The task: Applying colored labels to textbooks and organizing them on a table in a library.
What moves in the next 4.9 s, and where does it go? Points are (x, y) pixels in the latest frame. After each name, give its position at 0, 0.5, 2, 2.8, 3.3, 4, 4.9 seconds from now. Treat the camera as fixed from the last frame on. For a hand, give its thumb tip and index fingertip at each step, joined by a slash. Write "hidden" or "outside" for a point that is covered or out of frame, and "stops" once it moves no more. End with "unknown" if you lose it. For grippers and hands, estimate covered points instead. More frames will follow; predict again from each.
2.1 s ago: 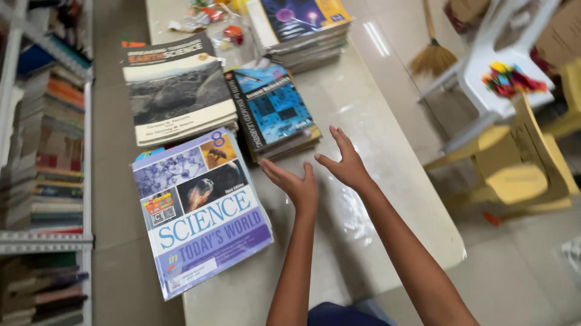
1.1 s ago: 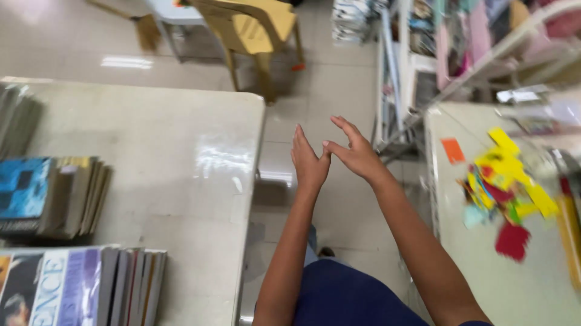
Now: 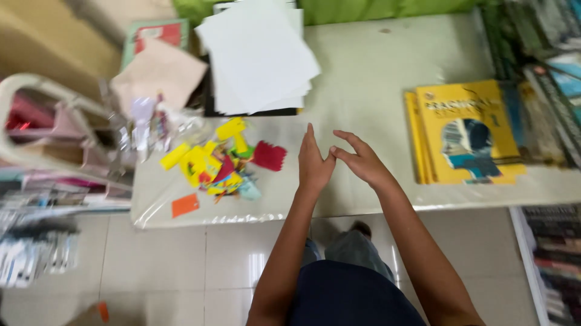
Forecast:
yellow Practical Research textbook: (468, 133) (468, 133) (421, 133) (342, 153) stops
red zigzag-edged paper tag: (269, 156) (269, 156) (269, 156) (269, 156) (265, 154) (280, 159) (392, 125)
left hand: (333, 150)/(307, 125) (437, 141)/(422, 113) (398, 130)/(386, 125) (315, 158)/(304, 148) (272, 163)/(255, 152) (261, 153)/(260, 153) (382, 140)/(349, 120)
right hand: (333, 150)/(334, 134) (456, 133)/(460, 122) (442, 132)/(474, 125) (364, 155)/(374, 132) (271, 157)/(270, 144) (273, 158)/(265, 136) (398, 118)/(395, 106)

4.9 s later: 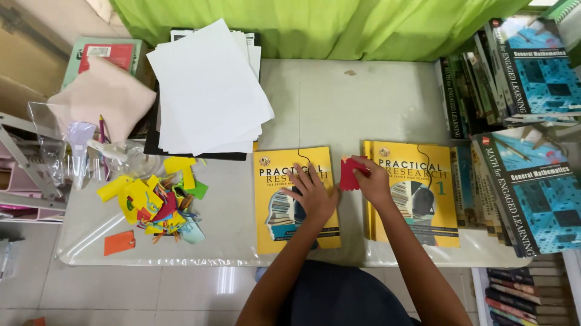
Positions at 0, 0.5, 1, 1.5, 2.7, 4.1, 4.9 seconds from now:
yellow Practical Research textbook: (296, 199) (307, 213) (293, 219) (301, 219) (315, 192) (311, 93) (311, 104)
red zigzag-edged paper tag: (351, 174) (360, 160) (290, 172) (293, 167) (294, 140) hidden hidden
left hand: (339, 190)/(308, 165) (335, 203)/(329, 191) (214, 188)/(215, 182) (253, 191)/(262, 182) (315, 204)/(291, 176) (308, 105)/(305, 92) (369, 172)/(360, 152)
right hand: (355, 170)/(354, 157) (363, 160)/(367, 146) (291, 174)/(290, 155) (285, 177)/(297, 143) (317, 179)/(328, 160) (312, 113)/(317, 93) (375, 164)/(383, 143)

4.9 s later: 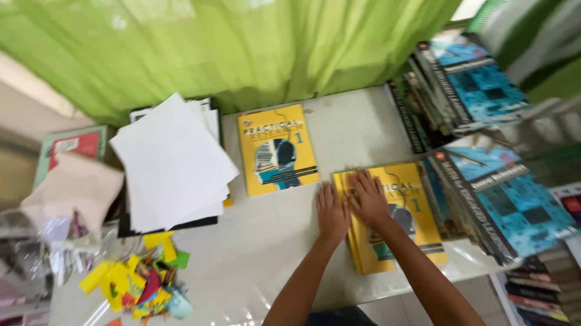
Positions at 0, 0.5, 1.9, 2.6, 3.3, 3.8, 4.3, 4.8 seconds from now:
yellow Practical Research textbook: (393, 217) (388, 220) (292, 252) (292, 252) (292, 252) (292, 252) (292, 252) (282, 259)
yellow paper tag: hidden hidden hidden hidden (157, 264) (242, 233) (318, 217) (332, 195)
left hand: (345, 204)/(332, 187) (374, 213)/(339, 188) (213, 268)/(199, 251) (141, 307)/(124, 299) (130, 303)/(104, 300) (220, 253)/(215, 247) (332, 247)/(305, 219) (318, 247)/(295, 218)
right hand: (348, 196)/(351, 174) (378, 203)/(406, 186) (232, 270)/(223, 251) (147, 289)/(135, 286) (136, 284)/(134, 280) (223, 245)/(223, 226) (317, 218)/(308, 207) (329, 196)/(330, 182)

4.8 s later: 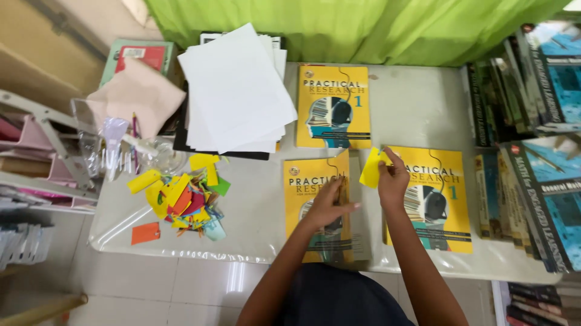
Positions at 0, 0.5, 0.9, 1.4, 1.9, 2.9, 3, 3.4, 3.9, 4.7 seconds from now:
yellow Practical Research textbook: (320, 210) (307, 217) (310, 215) (327, 209) (330, 205) (345, 120) (341, 112) (335, 96) (336, 98) (334, 103)
yellow paper tag: (373, 168) (308, 171) (298, 173) (303, 119) (309, 59) stops
left hand: (359, 207)/(339, 176) (250, 208)/(247, 191) (259, 207)/(256, 190) (302, 211)/(278, 201) (311, 206)/(289, 182) (319, 128)/(311, 114) (321, 125)/(315, 107) (318, 108)/(315, 93) (319, 111)/(316, 96) (412, 197)/(410, 176)
right hand: (379, 164)/(384, 149) (305, 167)/(304, 150) (292, 169)/(290, 150) (353, 166)/(359, 165) (354, 170)/(366, 182) (373, 114)/(375, 108) (366, 105)/(369, 99) (358, 94)/(369, 84) (366, 100)/(373, 92) (452, 184)/(457, 189)

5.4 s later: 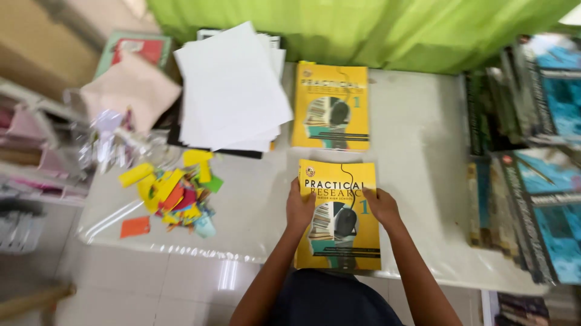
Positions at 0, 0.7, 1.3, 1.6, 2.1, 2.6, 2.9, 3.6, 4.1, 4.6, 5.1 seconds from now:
yellow Practical Research textbook: (338, 215) (309, 215) (309, 215) (309, 215) (309, 215) (309, 215) (309, 215) (291, 223) (299, 217) (310, 215) (317, 215)
light blue paper tag with green ribbon: (204, 227) (204, 227) (205, 223) (231, 215) (314, 198) (378, 188) (357, 176) (289, 177) (296, 167) (277, 158) (291, 161)
left hand: (314, 192)/(300, 176) (233, 212)/(222, 196) (192, 229)/(196, 234) (230, 219)/(229, 222) (300, 201)/(303, 195) (350, 203)/(326, 174) (353, 209)/(322, 175) (229, 200)/(225, 183) (266, 197)/(261, 182) (289, 208)/(265, 193) (297, 219)/(286, 194)
right hand: (366, 188)/(367, 192) (276, 197)/(274, 180) (208, 236)/(205, 232) (234, 229)/(237, 220) (319, 207)/(314, 195) (379, 198)/(382, 187) (359, 184)/(361, 173) (293, 185)/(290, 171) (299, 175)/(299, 157) (352, 177)/(353, 182) (339, 182)/(350, 180)

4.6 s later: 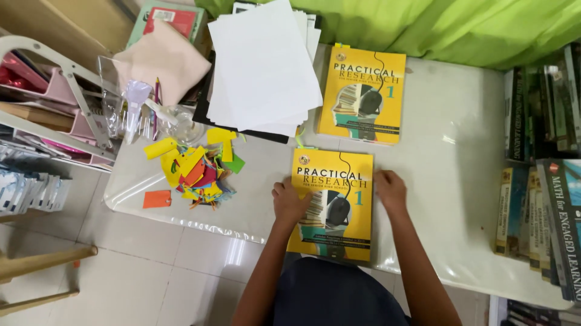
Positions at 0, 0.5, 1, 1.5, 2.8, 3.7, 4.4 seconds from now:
yellow Practical Research textbook: (331, 206) (340, 206) (340, 214) (287, 245) outside outside outside
light blue paper tag with green ribbon: (304, 145) (319, 149) (285, 161) (204, 232) outside hidden hidden
left hand: (311, 196)/(288, 179) (320, 209)/(311, 182) (314, 224)/(301, 198) (259, 276)/(251, 256) outside outside outside
right hand: (379, 171)/(378, 176) (365, 175)/(376, 174) (362, 193)/(356, 176) (310, 214)/(297, 202) outside outside outside

